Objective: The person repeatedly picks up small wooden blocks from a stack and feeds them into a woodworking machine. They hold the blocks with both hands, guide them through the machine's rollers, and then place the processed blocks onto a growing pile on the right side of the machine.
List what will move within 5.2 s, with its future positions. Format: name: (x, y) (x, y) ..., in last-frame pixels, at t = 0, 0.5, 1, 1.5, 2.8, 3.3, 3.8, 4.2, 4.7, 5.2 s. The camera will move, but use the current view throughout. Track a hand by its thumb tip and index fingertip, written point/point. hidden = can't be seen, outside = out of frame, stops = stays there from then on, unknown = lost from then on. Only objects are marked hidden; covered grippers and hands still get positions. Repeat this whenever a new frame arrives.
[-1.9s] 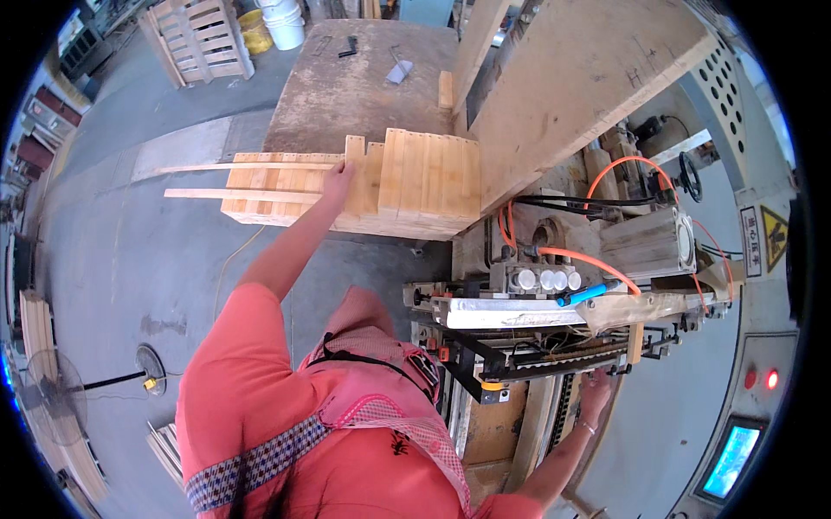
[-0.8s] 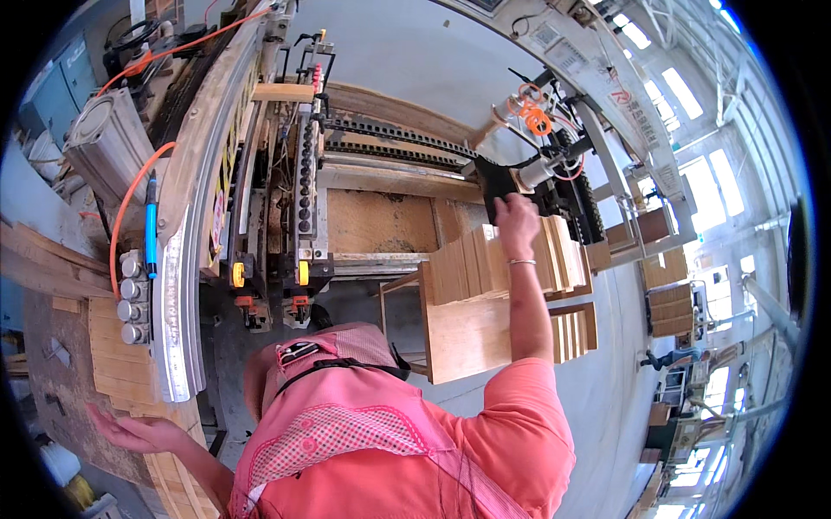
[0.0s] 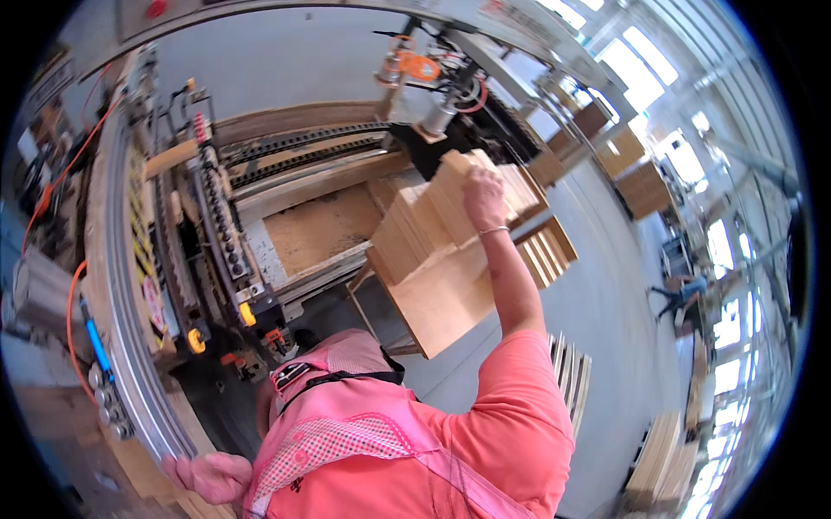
small wooden block: (170, 158) (170, 158) (170, 158) (160, 167) (213, 265) (221, 266) stops
small wooden block: (473, 178) (434, 241) (245, 176) (180, 161) (177, 163) (164, 170) stops
left hand: (206, 456)/(187, 474) (215, 378)/(200, 366) (203, 363)/(191, 349) (220, 324)/(211, 309) (221, 268)/(218, 264) (230, 270)/(232, 265) stops
right hand: (468, 185)/(474, 174) (423, 247)/(423, 230) (257, 187)/(253, 169) (171, 174)/(172, 161) (194, 170)/(190, 159) (174, 176)/(174, 163) (172, 176)/(176, 164) (173, 176)/(178, 163) (172, 177)/(174, 167) (166, 179)/(169, 166)

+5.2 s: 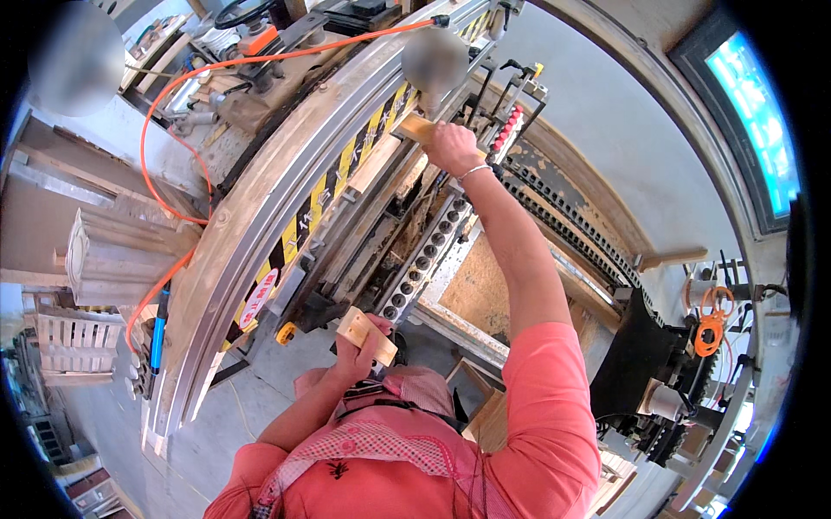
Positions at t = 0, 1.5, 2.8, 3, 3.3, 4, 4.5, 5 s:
left hand: (375, 333)/(382, 324) (367, 312)/(377, 309) (380, 320)/(379, 317) (376, 319)/(376, 316) (376, 319)/(376, 312) (379, 320)/(377, 314) (377, 319)/(377, 317) (376, 322)/(373, 305)

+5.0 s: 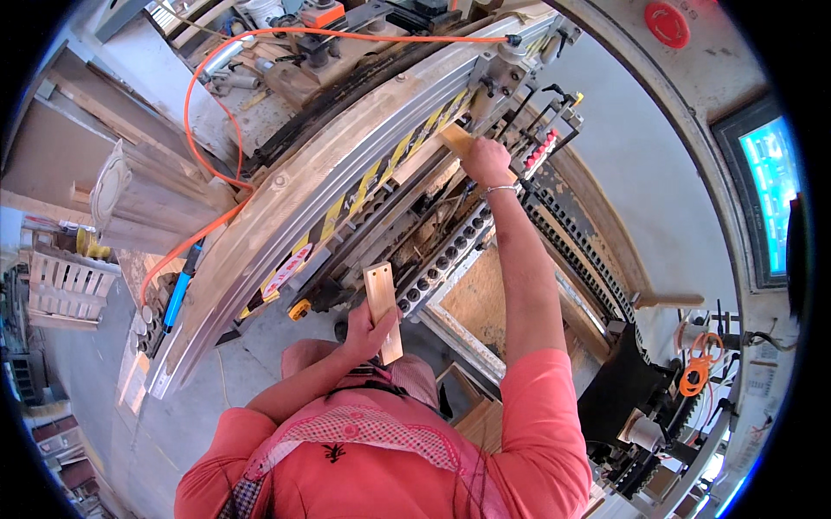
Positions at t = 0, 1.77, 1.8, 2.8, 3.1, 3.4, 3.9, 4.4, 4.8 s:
small wooden block: (383, 313) (266, 373) (253, 375) (190, 278) (184, 281) hidden hidden hidden hidden
small wooden block: (464, 144) (477, 152) (471, 154) (474, 162) stops
small wooden block: hidden hidden hidden hidden hidden hidden (566, 512) (561, 513) (525, 384)
left hand: (392, 312)/(391, 295) (259, 366)/(262, 361) (244, 368)/(246, 363) (178, 274)/(181, 268) (167, 278)/(168, 272) (156, 354)/(140, 338) (249, 411)/(242, 412) (269, 410)/(265, 410) (312, 403)/(314, 400)
right hand: (473, 157)/(476, 155) (479, 155)/(496, 136) (476, 159)/(495, 141) (448, 374)/(450, 364) (440, 379)/(445, 373) (453, 405)/(464, 402) (553, 505)/(563, 514) (549, 507)/(554, 511) (522, 393)/(536, 381)

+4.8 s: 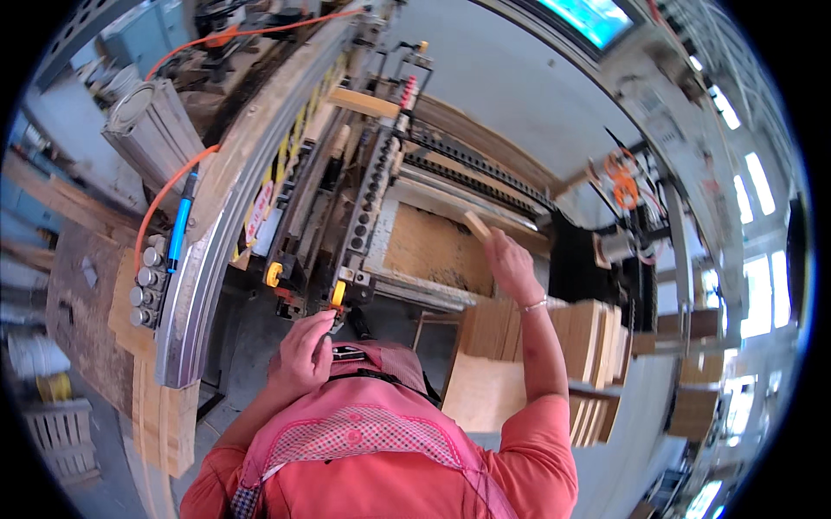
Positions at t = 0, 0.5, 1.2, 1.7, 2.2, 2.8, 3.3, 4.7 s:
small wooden block: (364, 104) (364, 104) (370, 111) (341, 212) (349, 228) (345, 226) (346, 235) (344, 235)
small wooden block: (486, 235) (370, 108) (385, 115) (359, 131) (351, 110) stops
left hand: (326, 338)/(327, 321) (346, 288)/(341, 266) (353, 238)/(342, 220) (357, 220)/(352, 211) (359, 238)/(360, 232) (353, 236)/(359, 233) (353, 244)/(356, 240) (353, 245)/(355, 240)
right hand: (489, 242)/(493, 231) (369, 118)/(374, 102) (389, 130)/(390, 120) (381, 146)/(382, 135) (363, 123)/(367, 114) (351, 116)/(366, 109) stops

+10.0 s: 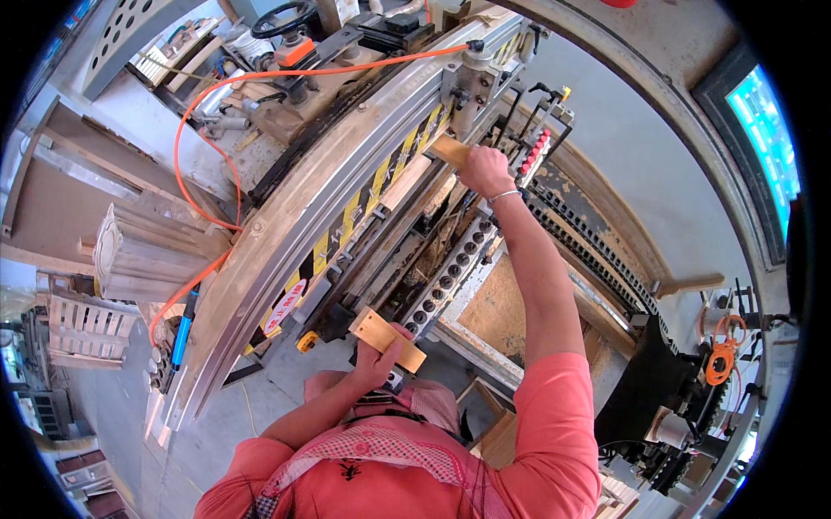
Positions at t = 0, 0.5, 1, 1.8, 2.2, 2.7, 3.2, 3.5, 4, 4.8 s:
small wooden block: (388, 340) (388, 341) (390, 339) (260, 395) (181, 337) (202, 314) hidden hidden hidden hidden
small wooden block: (458, 154) (459, 154) (461, 155) (474, 159) (458, 183) stops
left hand: (397, 343)/(402, 336) (397, 345)/(401, 334) (400, 341)/(405, 333) (252, 394)/(249, 386) (176, 335)/(184, 332) (192, 313)/(192, 307) (176, 319)/(167, 311) (235, 377)/(230, 361) (274, 382)/(279, 369) (285, 384)/(289, 370)
right hand: (469, 168)/(475, 164) (469, 168)/(473, 164) (466, 167)/(475, 161) (476, 159)/(489, 143) (455, 261)/(462, 241) (465, 363)/(469, 354) (451, 403)/(465, 395) (539, 457)/(550, 461) (579, 504)/(595, 518) (589, 515)/outside

